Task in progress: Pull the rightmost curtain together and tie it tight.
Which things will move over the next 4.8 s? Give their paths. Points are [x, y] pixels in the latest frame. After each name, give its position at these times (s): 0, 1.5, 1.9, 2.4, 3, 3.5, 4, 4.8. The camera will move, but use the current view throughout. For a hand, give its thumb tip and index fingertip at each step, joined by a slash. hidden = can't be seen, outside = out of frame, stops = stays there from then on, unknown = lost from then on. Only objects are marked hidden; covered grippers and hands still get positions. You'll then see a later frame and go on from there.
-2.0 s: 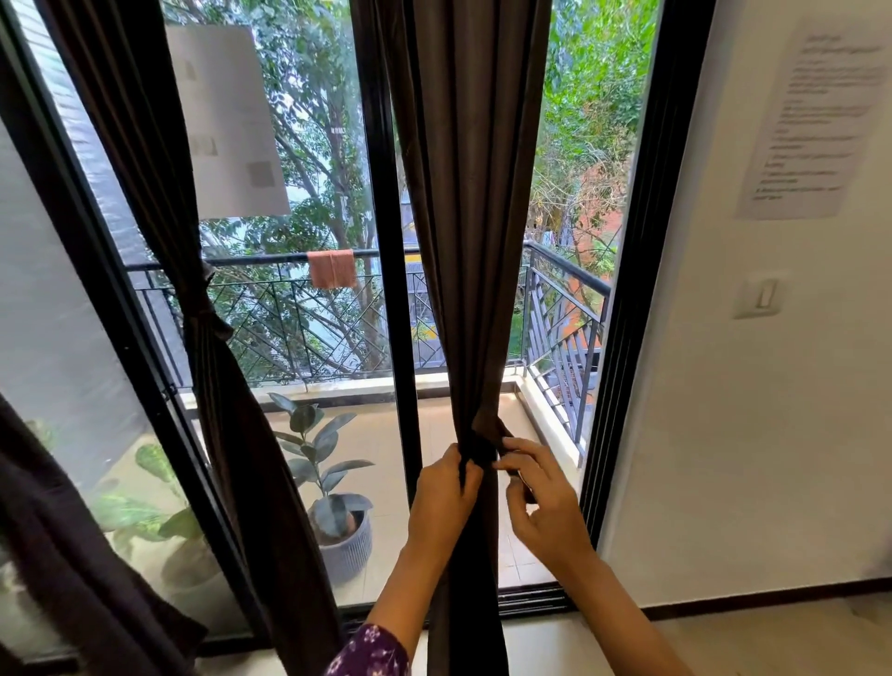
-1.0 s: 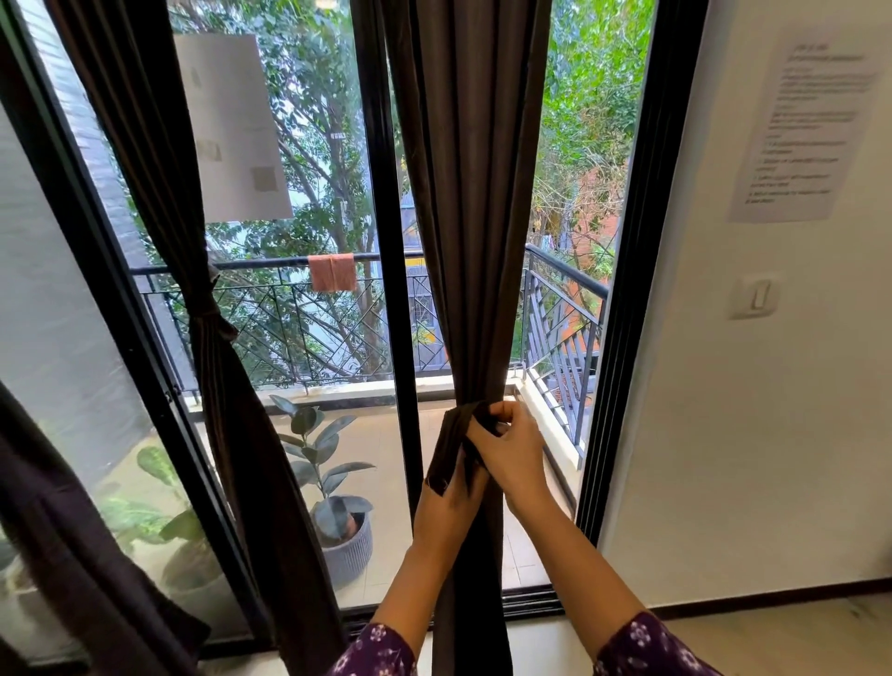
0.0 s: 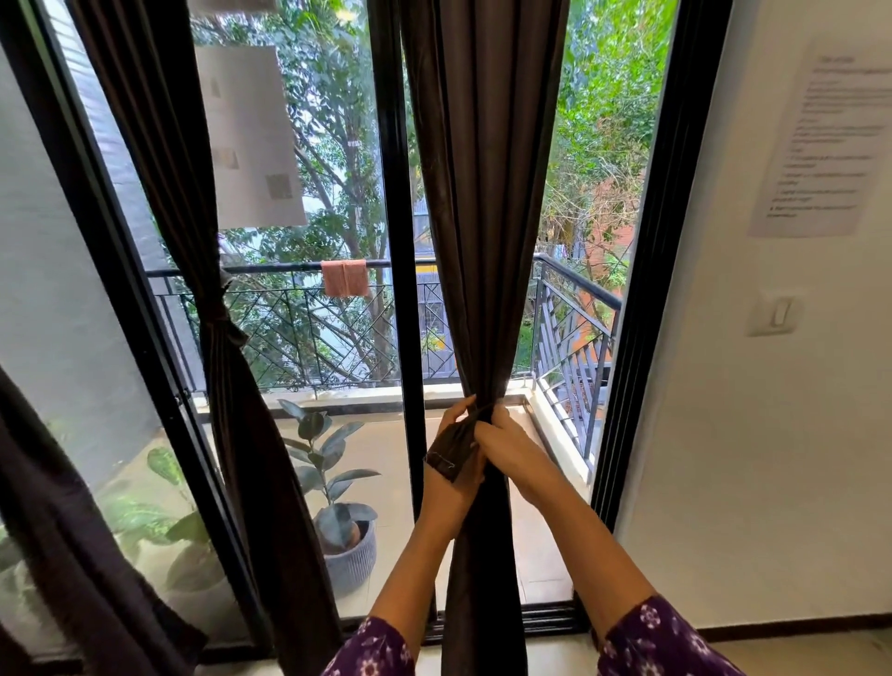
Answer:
dark brown curtain with tie: [486, 309] [490, 298] [475, 297] stops
left hand: [482, 449]/[478, 428] [467, 392]/[488, 401] [458, 381]/[474, 384] [440, 376]/[459, 373] [458, 374]/[479, 380] [465, 381]/[481, 383] [462, 382]/[470, 383] [429, 385]/[429, 378]
right hand: [471, 425]/[473, 397] [496, 379]/[475, 381] [486, 378]/[466, 380] [482, 381]/[463, 382] [483, 381]/[472, 375] [471, 367]/[461, 366] [492, 347]/[459, 354] [445, 359]/[466, 344]

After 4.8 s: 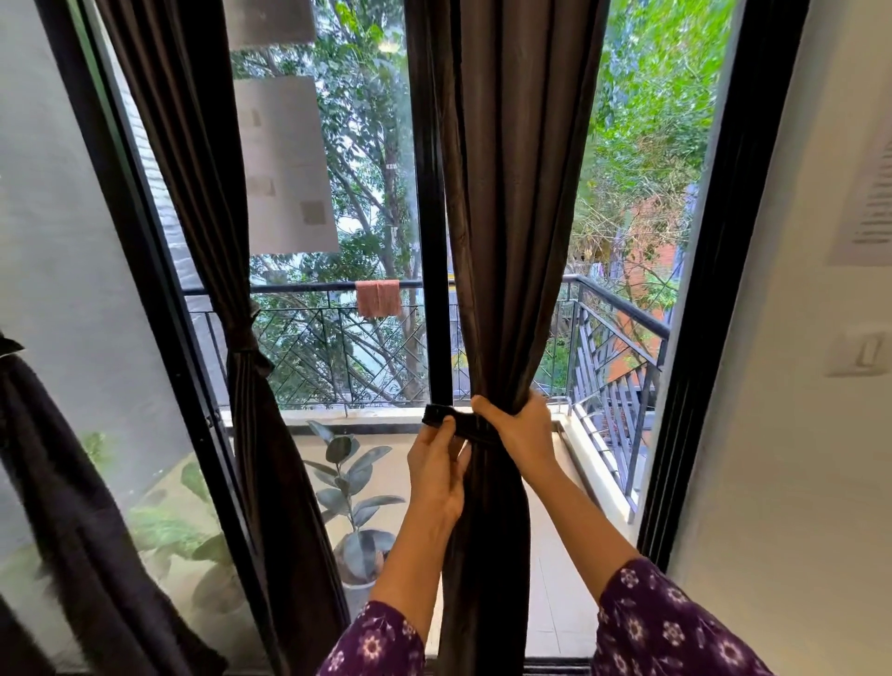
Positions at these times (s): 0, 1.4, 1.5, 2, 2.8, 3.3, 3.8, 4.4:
left hand: [455, 424]/[455, 417] [464, 414]/[467, 419] [461, 407]/[454, 414] [471, 454]/[478, 458] [481, 423]/[494, 425] [475, 415]/[493, 420] [483, 416]/[483, 414] [497, 395]/[501, 384]
right hand: [473, 397]/[497, 380] [486, 436]/[468, 426] [481, 438]/[469, 433] [493, 423]/[477, 416] [492, 409]/[493, 401] [497, 437]/[501, 430] [484, 437]/[491, 433] [495, 443]/[527, 439]

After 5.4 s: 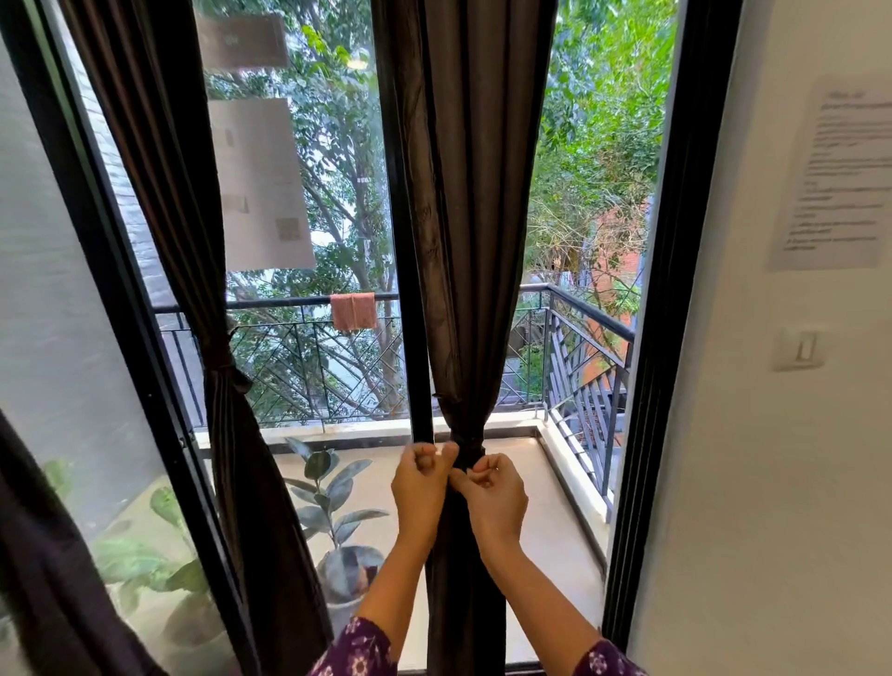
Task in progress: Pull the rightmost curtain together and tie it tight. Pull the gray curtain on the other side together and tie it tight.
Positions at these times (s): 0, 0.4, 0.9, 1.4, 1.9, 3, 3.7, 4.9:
dark brown curtain with tie: [468, 332] [480, 333] [487, 329] [490, 324] [488, 321] [482, 293] [478, 283] [480, 248]
left hand: [450, 443]/[440, 453] [461, 450]/[466, 450] [464, 438]/[477, 443] [474, 460]/[491, 456] [468, 451]/[485, 451] [475, 439]/[489, 453] [475, 426]/[495, 437] [591, 316]/[589, 332]
right hand: [452, 475]/[472, 476] [467, 468]/[470, 452] [474, 380]/[477, 375] [472, 384]/[472, 385] [466, 368]/[468, 371] [497, 468]/[493, 470] [489, 444]/[485, 435] [621, 310]/[627, 289]

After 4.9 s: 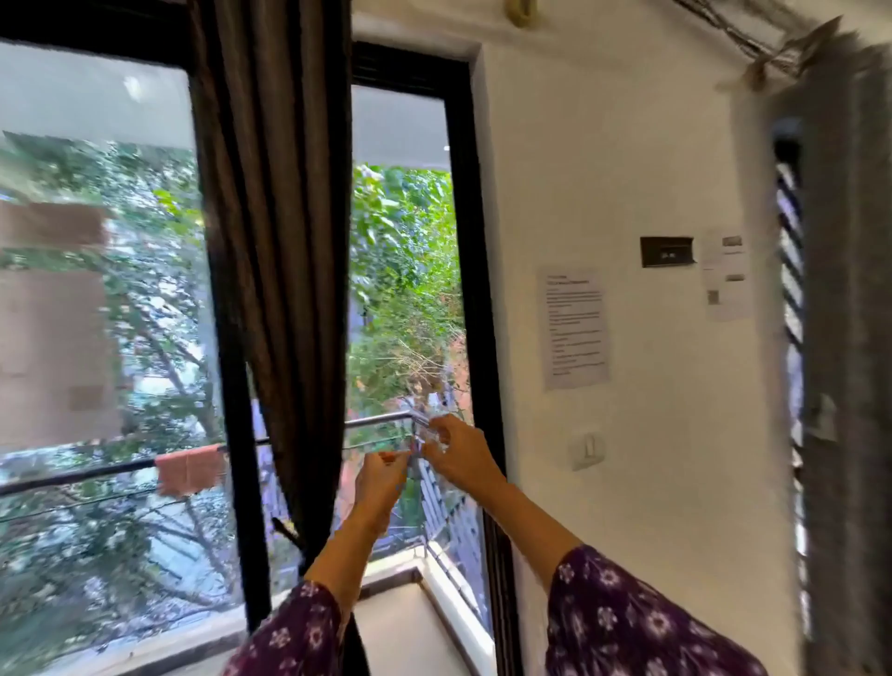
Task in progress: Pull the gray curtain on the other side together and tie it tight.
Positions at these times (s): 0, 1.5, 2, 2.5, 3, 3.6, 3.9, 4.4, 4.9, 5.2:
gray curtain with tie: [850, 376] [850, 376] [850, 376] [850, 376] [873, 267] [855, 256] [836, 253] [864, 246] [846, 249] [825, 253]
left hand: [408, 452]/[406, 468] [840, 395]/[836, 396] [869, 309]/[831, 300] [863, 280]/[825, 272] [881, 236]/[832, 228] [830, 225]/[819, 215] [844, 209]/[817, 215] [863, 210]/[830, 207] [834, 209]/[821, 203] [854, 208]/[824, 206]
right hand: [427, 445]/[432, 426] outside outside outside [891, 241]/outside [850, 213]/[869, 209] [834, 202]/[835, 197] [870, 200]/[881, 198] [856, 200]/[866, 199] [839, 185]/[858, 185]

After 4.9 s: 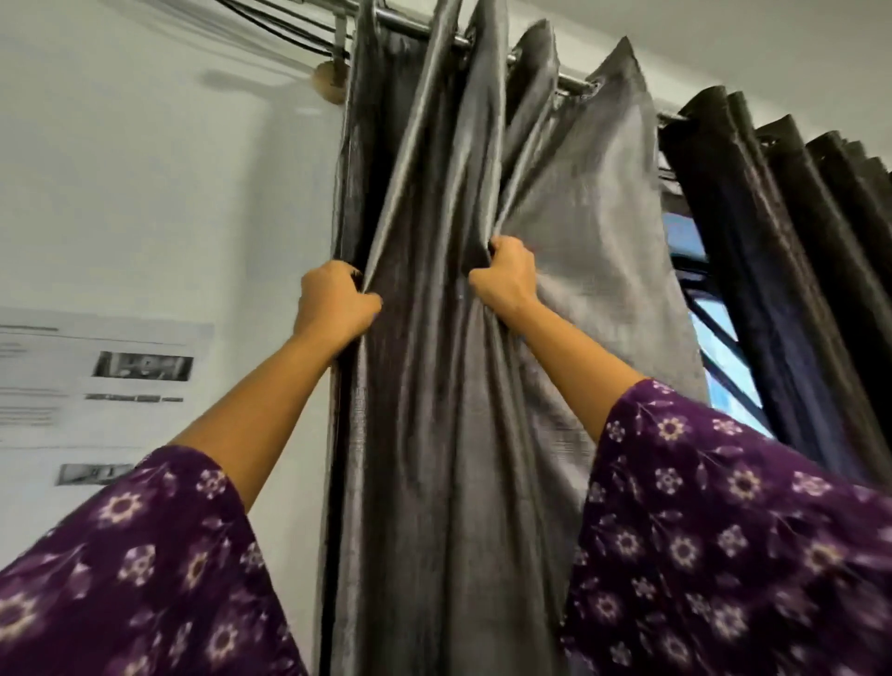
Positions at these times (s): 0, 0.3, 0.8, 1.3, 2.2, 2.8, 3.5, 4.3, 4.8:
gray curtain with tie: [460, 411] [348, 417] [499, 439] [582, 444] [364, 434] [457, 443] [427, 474] [428, 547] [418, 592]
left hand: [378, 296]/[361, 282] [333, 276]/[316, 282] [462, 306]/[448, 301] [556, 302]/[551, 286] [337, 255]/[337, 251] [472, 278]/[468, 275] [401, 327]/[404, 333] [396, 565]/[408, 590] outside
right hand: [476, 282]/[488, 277] [317, 221]/[333, 213] [514, 275]/[539, 269] [566, 292]/[576, 264] [353, 214]/[354, 206] [472, 260]/[494, 205] [432, 329]/[447, 310] [443, 562]/[439, 563] outside

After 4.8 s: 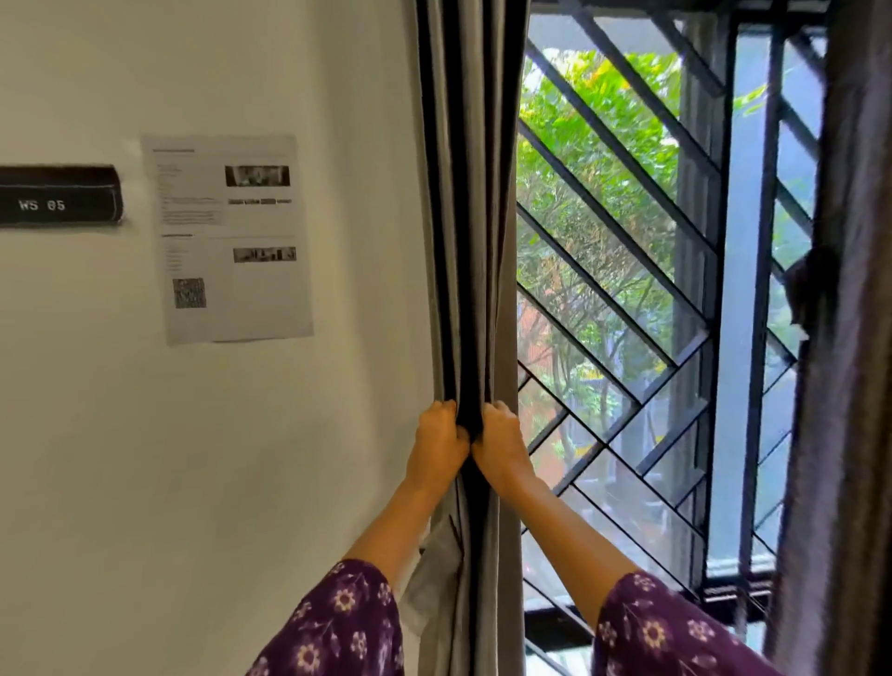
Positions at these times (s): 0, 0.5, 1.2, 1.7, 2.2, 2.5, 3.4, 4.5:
gray curtain with tie: [475, 328] [469, 361] [477, 370] [477, 374] [480, 380] [484, 376] [481, 379] [481, 384]
left hand: [453, 424]/[460, 423] [459, 482]/[462, 476] [478, 503]/[486, 509] [483, 509]/[488, 512] [492, 516]/[483, 533] [478, 520]/[481, 542] [484, 544]/[493, 551] [478, 561]/[489, 530]
right hand: [481, 431]/[471, 424] [460, 480]/[452, 479] [474, 532]/[471, 516] [480, 571]/[480, 524] [478, 589]/[470, 552] [491, 543]/[507, 521] [498, 560]/[482, 549] [502, 568]/[489, 547]

